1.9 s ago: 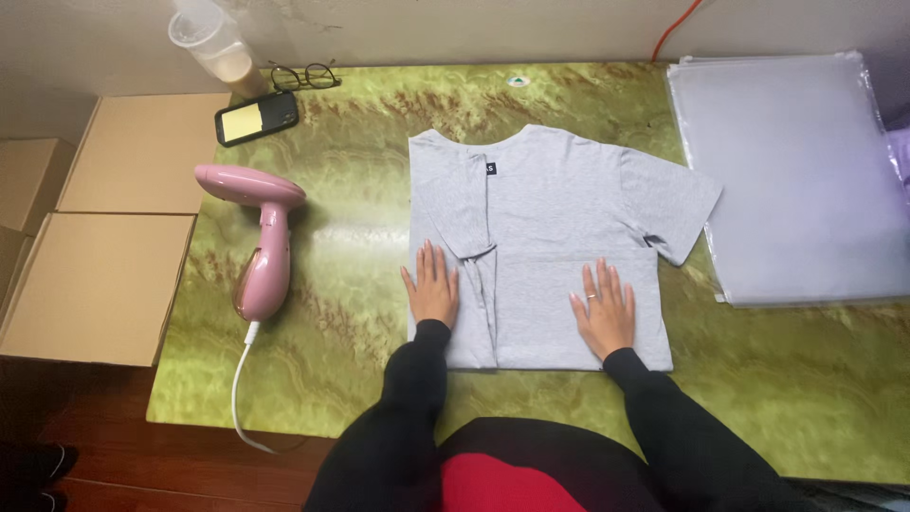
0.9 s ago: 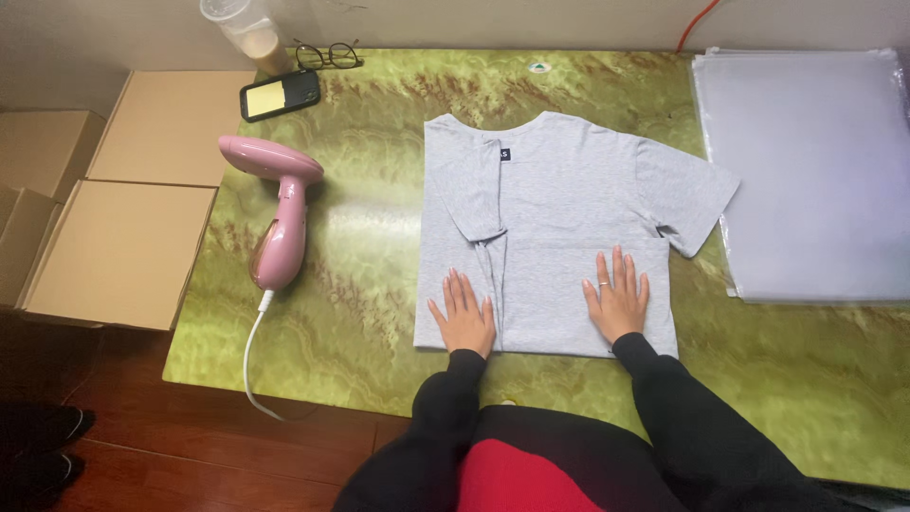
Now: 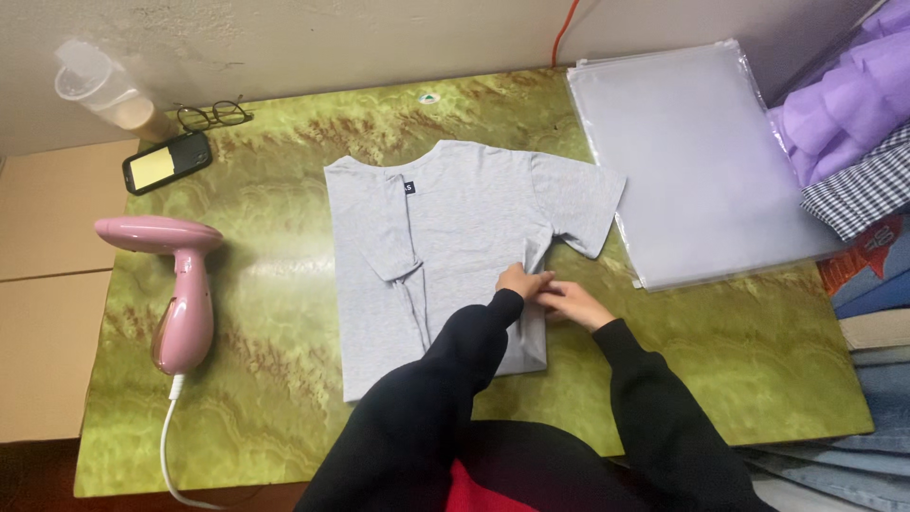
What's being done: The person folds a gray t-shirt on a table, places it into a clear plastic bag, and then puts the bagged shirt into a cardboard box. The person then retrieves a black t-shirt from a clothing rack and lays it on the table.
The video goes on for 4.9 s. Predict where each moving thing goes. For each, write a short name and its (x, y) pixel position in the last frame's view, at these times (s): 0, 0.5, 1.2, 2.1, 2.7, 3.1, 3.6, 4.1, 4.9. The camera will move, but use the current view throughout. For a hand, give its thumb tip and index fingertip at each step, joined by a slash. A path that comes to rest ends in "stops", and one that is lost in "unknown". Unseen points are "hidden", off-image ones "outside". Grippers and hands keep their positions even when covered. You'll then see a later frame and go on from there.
gray t-shirt: (452, 259) (446, 260) (412, 270) stops
left hand: (551, 275)/(523, 270) (539, 271)/(529, 263) (439, 290)/(428, 287) (412, 289)/(400, 285) (375, 236)/(350, 241) (382, 225)/(354, 220) (379, 251)/(374, 246) (384, 248)/(368, 243) (400, 255)/(390, 253)
right hand: (534, 297)/(530, 288) (576, 199)/(589, 206) (407, 183)/(413, 178) (366, 231)/(367, 204) (429, 233)/(421, 218) (433, 238)/(429, 216) (438, 218)/(443, 198) (434, 188)/(435, 163) (419, 275)/(423, 251)

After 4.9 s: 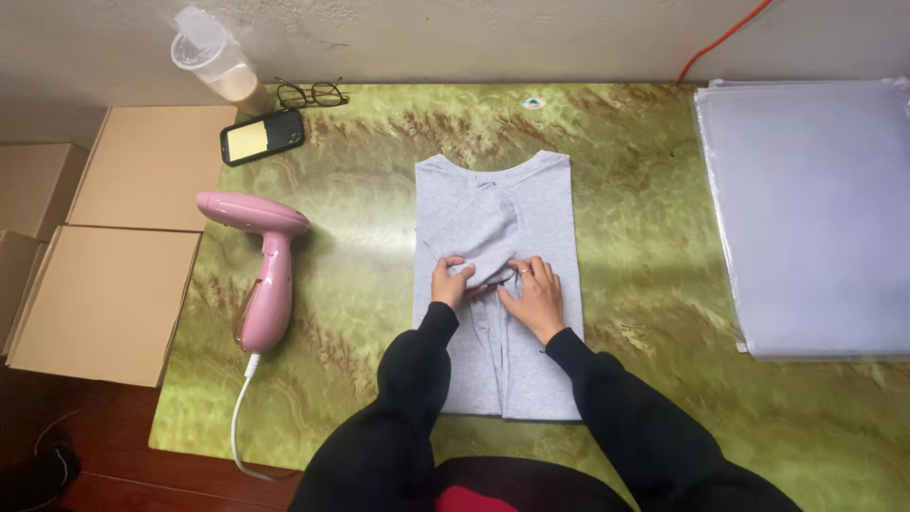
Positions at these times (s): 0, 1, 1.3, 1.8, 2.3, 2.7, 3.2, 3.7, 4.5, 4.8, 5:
left hand: (481, 265)/(469, 260) (458, 257)/(448, 270) (451, 249)/(436, 260) (452, 251)/(443, 262) (444, 241)/(436, 246) (454, 239)/(449, 233) (448, 222)/(441, 222) (454, 214)/(439, 204) (426, 228)/(411, 230) (425, 223)/(416, 226) (422, 229)/(410, 222)
right hand: (502, 293)/(510, 269) (510, 292)/(514, 282) (513, 291)/(517, 286) (509, 292)/(512, 281) (512, 288)/(518, 286) (510, 289)/(515, 284) (510, 290)/(510, 283) (512, 286)/(515, 281) (504, 292)/(503, 281) (493, 288)/(497, 282) (489, 299)/(491, 290)

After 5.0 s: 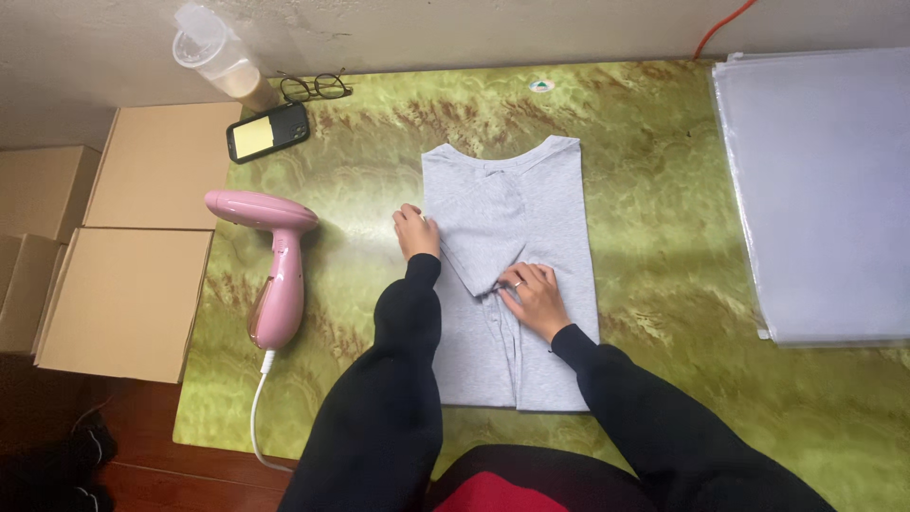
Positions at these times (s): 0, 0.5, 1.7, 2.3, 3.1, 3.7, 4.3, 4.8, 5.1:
left hand: (429, 222)/(417, 215) (522, 246)/(526, 223) (517, 231)/(509, 204) (503, 217)/(466, 209) (454, 214)/(434, 200) (449, 230)/(426, 234) (455, 245)/(443, 254) (453, 228)/(447, 236) (446, 237)/(440, 245)
right hand: (499, 291)/(500, 283) (520, 286)/(523, 276) (521, 276)/(525, 275) (525, 235)/(527, 204) (533, 223)/(533, 207) (554, 228)/(556, 205) (532, 264)/(554, 221) (534, 289)/(539, 260) (542, 290)/(547, 265)

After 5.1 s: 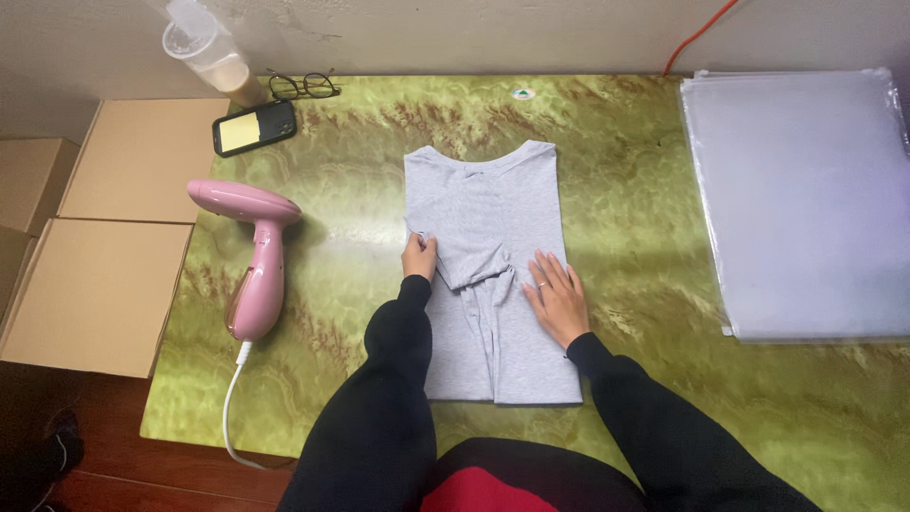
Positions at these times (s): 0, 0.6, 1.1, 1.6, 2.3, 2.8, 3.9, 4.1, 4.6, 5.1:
left hand: (432, 238)/(426, 246) (438, 228)/(433, 236) (518, 204)/(517, 211) (527, 222)/(515, 195) (526, 266)/(512, 230) (521, 285)/(520, 261) (510, 329)/(511, 301) (510, 329)/(511, 301) (444, 327)/(437, 299) (482, 328)/(476, 302)
right hand: (523, 288)/(528, 264) (523, 290)/(522, 274) (546, 230)/(548, 224) (521, 262)/(520, 232) (532, 277)/(523, 255) (516, 330)/(527, 295) (511, 350)/(516, 314) (549, 354)/(554, 318) (576, 340)/(559, 321) (563, 343)/(548, 322)

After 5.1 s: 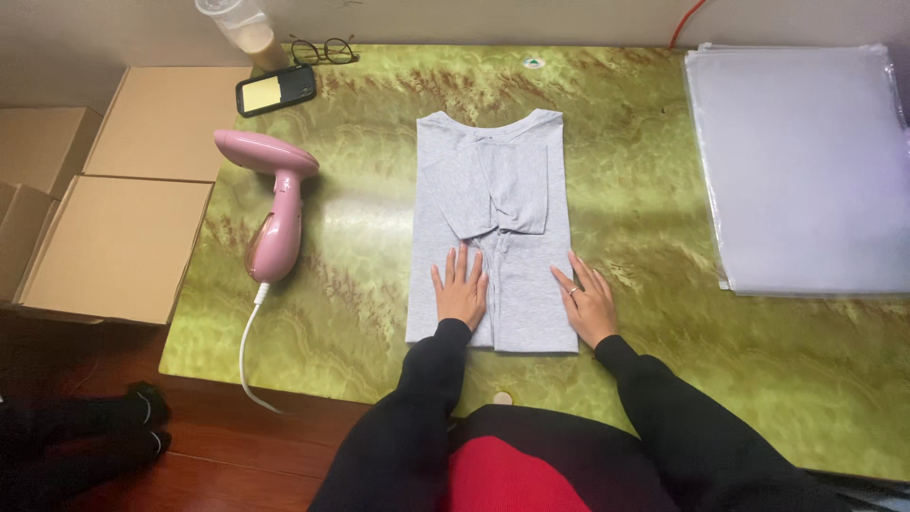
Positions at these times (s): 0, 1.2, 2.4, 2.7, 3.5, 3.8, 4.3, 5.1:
gray t-shirt: (492, 233) (492, 233) (510, 230) (520, 268) (519, 242) (521, 243) (523, 243) (515, 243)
left hand: (486, 277)/(481, 254) (421, 274)/(415, 226) (447, 280)/(465, 261) (440, 274)/(454, 254) (444, 202)/(444, 203) (455, 187)/(449, 187) (448, 176)/(436, 164) (525, 229)/(507, 208)
right hand: (563, 291)/(549, 271) (580, 271)/(555, 252) (600, 276)/(576, 257) (601, 278)/(580, 268) (587, 209)/(591, 201) (582, 190)/(589, 189) (599, 197)/(607, 180) (532, 230)/(539, 209)

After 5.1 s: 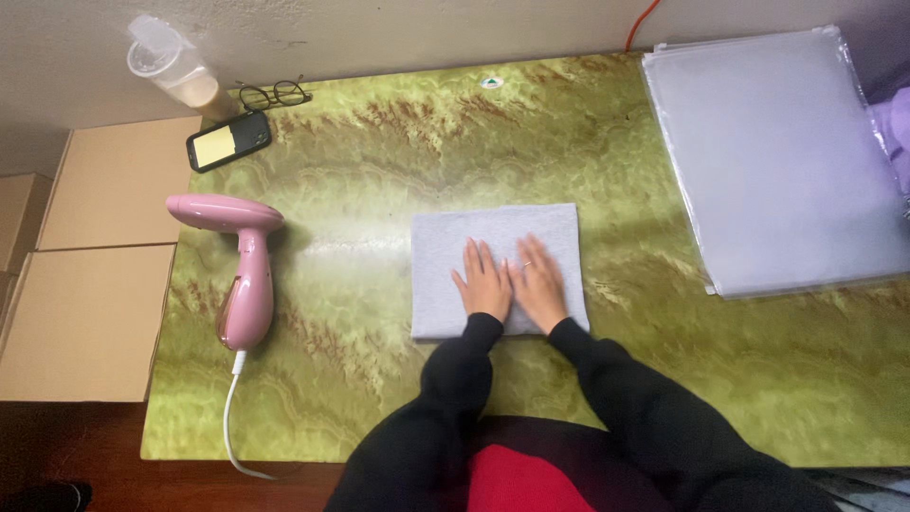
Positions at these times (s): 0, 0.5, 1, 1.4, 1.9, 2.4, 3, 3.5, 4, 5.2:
gray t-shirt: (498, 272) (498, 272) (498, 272) (482, 265) (395, 206) (384, 203) (385, 214) stops
clear plastic bag: (766, 161) (766, 161) (766, 161) (766, 161) (766, 161) (775, 163) (702, 223) (645, 246) (589, 246) (580, 208)
left hand: (505, 263)/(484, 243) (429, 308)/(418, 285) (488, 292)/(478, 263) (468, 281)/(451, 257) (394, 219)/(371, 213) (421, 233)/(406, 216) (510, 220)/(512, 220) (531, 256)/(529, 250) (523, 221)/(517, 218) (643, 231)/(631, 236)
right hand: (512, 265)/(517, 242) (560, 305)/(565, 274) (484, 285)/(479, 253) (578, 244)/(591, 221) (691, 250)/(708, 233) (708, 252)/(728, 235) (621, 225)/(624, 228) (537, 254)/(544, 252) (524, 294)/(524, 284) (760, 238)/(773, 233)

